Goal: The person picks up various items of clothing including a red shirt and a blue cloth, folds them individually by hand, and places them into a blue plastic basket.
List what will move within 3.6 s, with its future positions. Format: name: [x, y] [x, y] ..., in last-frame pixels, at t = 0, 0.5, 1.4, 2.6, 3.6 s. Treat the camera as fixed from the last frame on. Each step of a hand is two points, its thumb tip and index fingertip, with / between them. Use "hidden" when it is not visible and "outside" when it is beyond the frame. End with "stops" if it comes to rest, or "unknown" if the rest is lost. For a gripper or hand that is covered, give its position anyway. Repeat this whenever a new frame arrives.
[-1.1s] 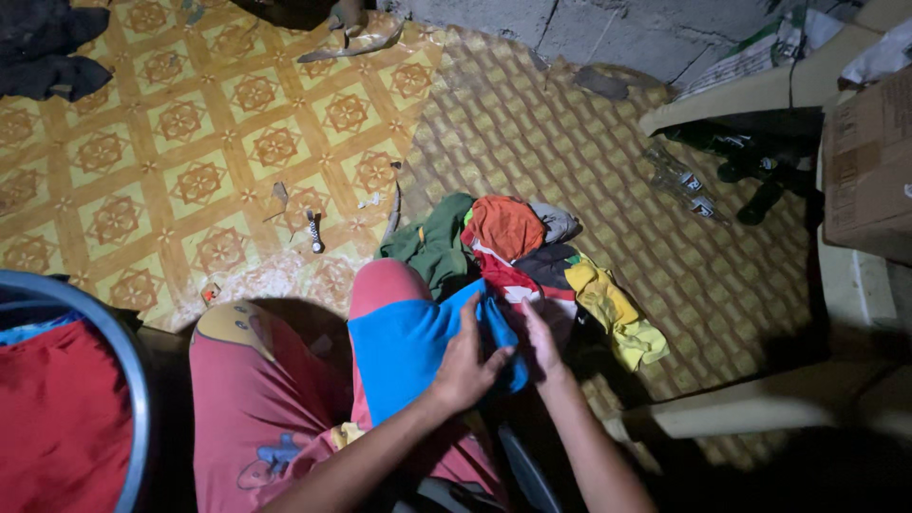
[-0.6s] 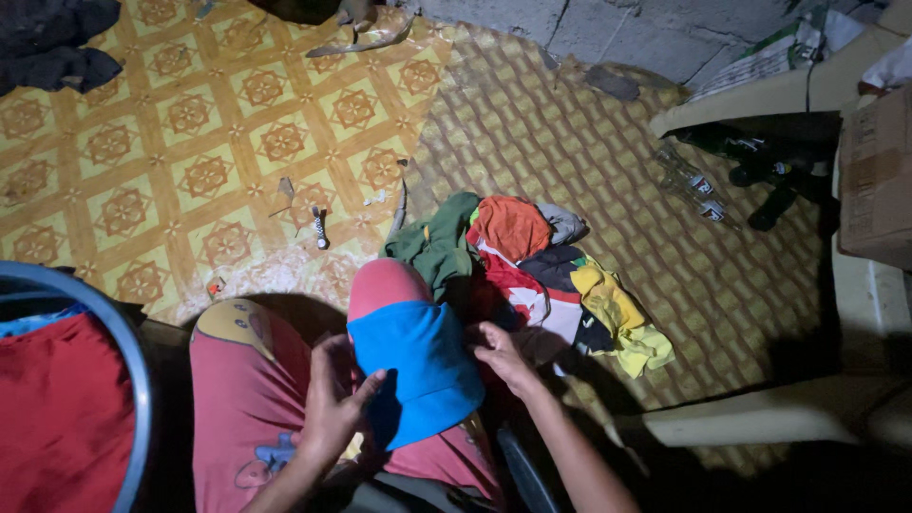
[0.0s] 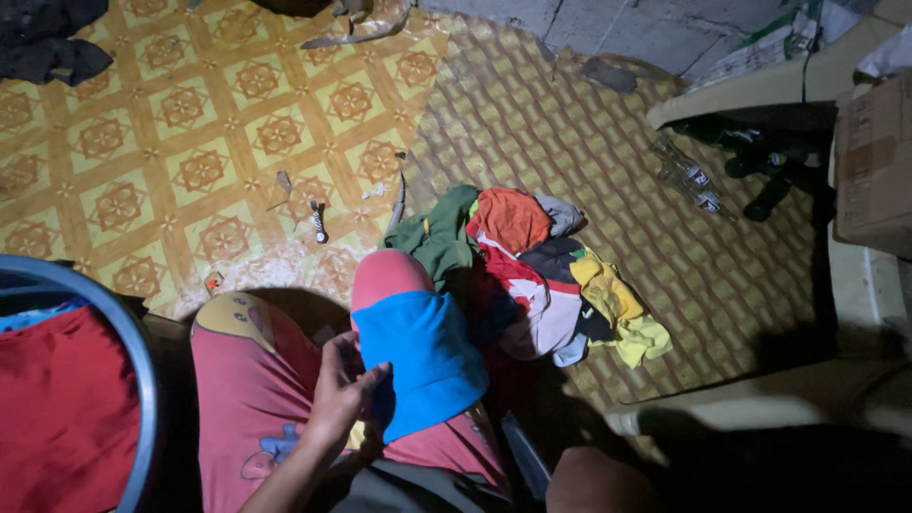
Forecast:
bright blue cloth: [420, 362] [414, 359] [437, 357] [141, 418] outside
left hand: [384, 361]/[360, 335] [406, 366]/[407, 353] [373, 413]/[389, 403] [156, 434]/[164, 396] [39, 508]/[24, 504]
right hand: [571, 490]/[526, 476] [494, 382]/[465, 383] [506, 297]/[456, 302] outside/[120, 495] [139, 500]/[102, 500]

